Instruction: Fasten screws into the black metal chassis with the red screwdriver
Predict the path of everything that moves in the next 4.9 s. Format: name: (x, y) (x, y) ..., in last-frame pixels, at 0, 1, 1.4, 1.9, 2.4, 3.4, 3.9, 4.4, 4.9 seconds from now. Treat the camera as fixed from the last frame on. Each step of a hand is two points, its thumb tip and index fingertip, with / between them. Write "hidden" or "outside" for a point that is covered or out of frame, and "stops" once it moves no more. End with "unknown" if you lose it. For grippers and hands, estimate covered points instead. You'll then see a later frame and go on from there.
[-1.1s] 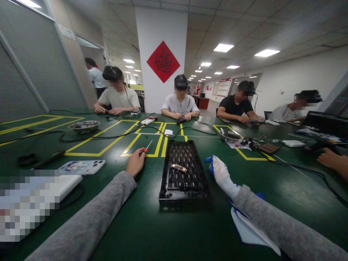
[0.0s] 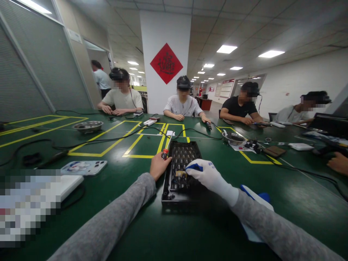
red and black screwdriver: (166, 152) (166, 158) stops
small brass-colored metal component: (182, 173) (179, 194) stops
left hand: (170, 157)/(167, 160) (169, 165)/(166, 168) stops
right hand: (188, 170)/(187, 170) (186, 193)/(185, 190) (186, 193)/(185, 191) (185, 194)/(184, 193) (185, 193)/(184, 194) (185, 192)/(184, 193) (185, 194)/(185, 193) stops

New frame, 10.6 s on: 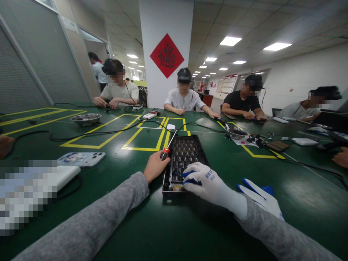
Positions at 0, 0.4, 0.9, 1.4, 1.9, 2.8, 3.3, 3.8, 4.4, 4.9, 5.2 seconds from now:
red and black screwdriver: (166, 151) (166, 151) (166, 151) (166, 151) (166, 151) (166, 150) (164, 147) (183, 146) (203, 140) stops
right hand: (186, 186)/(185, 186) (185, 189)/(186, 184) (186, 186)/(185, 185) (186, 187)/(185, 185) (186, 186)/(185, 185) (186, 185)/(186, 186) (200, 161)/(190, 155) (190, 145)/(188, 136) (198, 141)/(196, 147) (202, 138)/(198, 144) (201, 138)/(195, 144)

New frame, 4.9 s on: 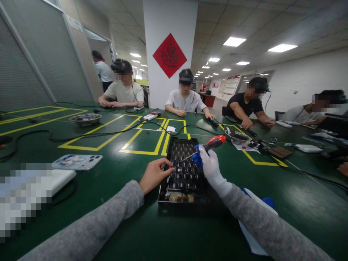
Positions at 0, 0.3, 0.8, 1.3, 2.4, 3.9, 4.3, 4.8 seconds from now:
red and black screwdriver: (204, 148) (204, 148) (205, 148) (205, 148) (203, 148) (193, 155) (188, 158) (187, 159)
left hand: (174, 168)/(171, 168) (175, 169)/(173, 166) (173, 169)/(173, 165) (172, 168)/(174, 162) (171, 168)/(174, 161) (163, 170)/(167, 174) (161, 175)/(167, 189) (165, 178)/(168, 194)
right hand: (201, 146)/(197, 151) (200, 147)/(194, 152) (200, 146)/(194, 150) (200, 147)/(194, 150) (199, 147)/(194, 153) (191, 157)/(186, 155) (185, 163)/(180, 160) (182, 164)/(179, 161)

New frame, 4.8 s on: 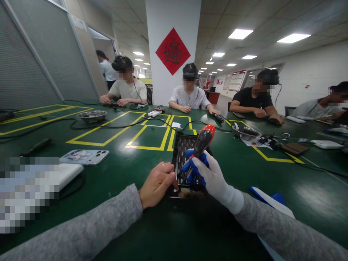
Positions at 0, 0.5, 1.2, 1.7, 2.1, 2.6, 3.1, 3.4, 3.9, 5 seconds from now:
red and black screwdriver: (198, 152) (199, 151) (199, 151) (200, 151) (197, 147) (197, 147) (197, 144) (199, 144) (197, 145) (193, 146)
left hand: (175, 172)/(178, 190) (175, 172)/(178, 190) (175, 171)/(178, 189) (176, 172)/(180, 187) (186, 177)/(188, 180) (186, 177)/(188, 178) (185, 175)/(188, 180) (186, 176)/(187, 178) (185, 176)/(186, 178) (184, 178)/(187, 181)
right hand: (194, 157)/(189, 154) (195, 156)/(190, 153) (195, 156)/(189, 154) (196, 155)/(190, 153) (199, 149)/(192, 147) (200, 146)/(191, 146) (199, 146)/(190, 146) (199, 145)/(193, 146) (199, 146)/(191, 146) (196, 149)/(188, 147)

